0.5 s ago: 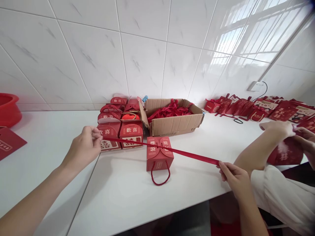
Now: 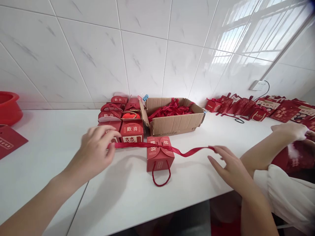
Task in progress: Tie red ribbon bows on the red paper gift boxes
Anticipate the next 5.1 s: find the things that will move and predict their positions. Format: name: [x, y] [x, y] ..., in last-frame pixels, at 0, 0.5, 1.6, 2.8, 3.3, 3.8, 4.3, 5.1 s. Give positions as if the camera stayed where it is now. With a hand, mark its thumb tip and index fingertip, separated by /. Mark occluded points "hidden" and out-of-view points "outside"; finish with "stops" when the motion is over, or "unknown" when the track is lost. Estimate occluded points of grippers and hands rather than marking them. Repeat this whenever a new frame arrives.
red satin ribbon: [160, 146] [159, 144] [164, 142] [160, 145] [159, 145] [159, 146] [165, 146] [165, 141]
left hand: [113, 143]/[118, 139] [158, 147]/[157, 145] [152, 142]/[147, 140] [157, 145]/[153, 147] stops
right hand: [209, 156]/[208, 151] [163, 157]/[157, 136] [173, 130]/[171, 134] [167, 146]/[169, 148] [166, 144]/[169, 147] [167, 145]/[170, 148] [167, 146]/[175, 147] [175, 135]/[177, 136]

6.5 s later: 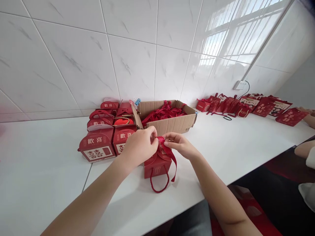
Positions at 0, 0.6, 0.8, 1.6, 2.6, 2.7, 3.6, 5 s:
red satin ribbon: [162, 144] [160, 143] [160, 142] [160, 144] [161, 145] [161, 145] [155, 149] [158, 149]
left hand: [156, 139]/[155, 140] [155, 138]/[149, 146] [154, 138]/[150, 146] [155, 144]/[159, 147] [161, 139]/[162, 143] [161, 139]/[161, 143] [145, 151]/[143, 149] [156, 142]/[153, 144]
right hand: [165, 144]/[161, 140] [161, 143]/[160, 137] [160, 144]/[158, 139] [157, 146]/[158, 146] [159, 145]/[157, 146] [159, 146]/[156, 146] [160, 149]/[157, 150] [155, 148]/[156, 156]

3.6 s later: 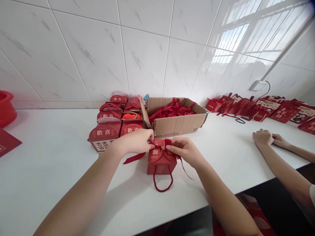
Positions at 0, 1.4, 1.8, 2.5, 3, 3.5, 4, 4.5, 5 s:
red gift box with rope handle: [161, 159] [159, 161] [159, 161] [159, 161] [158, 161] [157, 162] stops
left hand: [151, 146]/[149, 145] [163, 139]/[160, 140] [159, 143]/[157, 144] [162, 145]/[161, 143] [160, 145]/[163, 144] [161, 143]/[164, 142] [163, 148]/[161, 151] [158, 147]/[158, 152] [158, 149]/[154, 152]
right hand: [167, 146]/[164, 147] [162, 145]/[162, 153] [164, 144]/[168, 138] [163, 146]/[162, 144] [163, 148]/[161, 148] [163, 144]/[162, 152] [164, 145]/[162, 153] [170, 147]/[166, 144] [172, 151]/[174, 151]

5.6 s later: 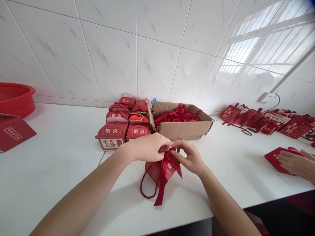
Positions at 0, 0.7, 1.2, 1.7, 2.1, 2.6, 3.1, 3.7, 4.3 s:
left hand: [160, 154]/[162, 156] [158, 155]/[159, 156] [159, 159]/[159, 156] [161, 160]/[161, 157] [169, 155]/[163, 158] [168, 157]/[163, 157] [164, 160]/[163, 156] [170, 156]/[162, 153] [167, 156]/[156, 153]
right hand: [173, 152]/[171, 150] [179, 155]/[167, 158] [173, 158]/[169, 156] [175, 151]/[172, 148] [177, 151]/[174, 148] [175, 156]/[171, 154] [175, 158]/[165, 158] [177, 158]/[169, 155] [178, 158]/[168, 159]

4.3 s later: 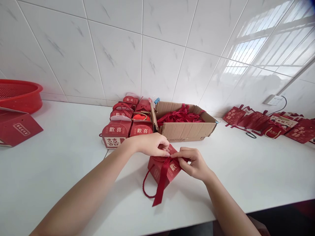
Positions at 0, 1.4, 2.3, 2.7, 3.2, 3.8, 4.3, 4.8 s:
red satin ribbon: [168, 159] [173, 158] [174, 157] [174, 157] [174, 157] [177, 158] stops
left hand: [170, 156]/[159, 152] [168, 155]/[168, 150] [173, 152]/[171, 153] [173, 151]/[166, 155] [170, 161]/[163, 158] [179, 157]/[160, 147] [178, 162]/[161, 147] [179, 160]/[161, 147]
right hand: [180, 159]/[170, 159] [184, 148]/[181, 146] [184, 148]/[180, 146] [183, 148]/[181, 146] [182, 148]/[180, 146] [186, 146]/[180, 142] [198, 143]/[191, 140] [184, 141]/[185, 144]

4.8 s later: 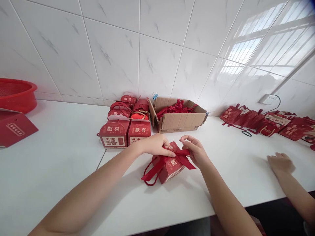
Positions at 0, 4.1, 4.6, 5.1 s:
red gift box with rope handle: [168, 164] [230, 125] stops
red satin ribbon: [175, 155] [235, 121] stops
red gift box with open flaps: [114, 134] hidden [152, 174] [153, 171]
right hand: [182, 140]/[182, 143] [204, 143]/[208, 140] [204, 143]/[207, 141] [195, 113]/[195, 110]

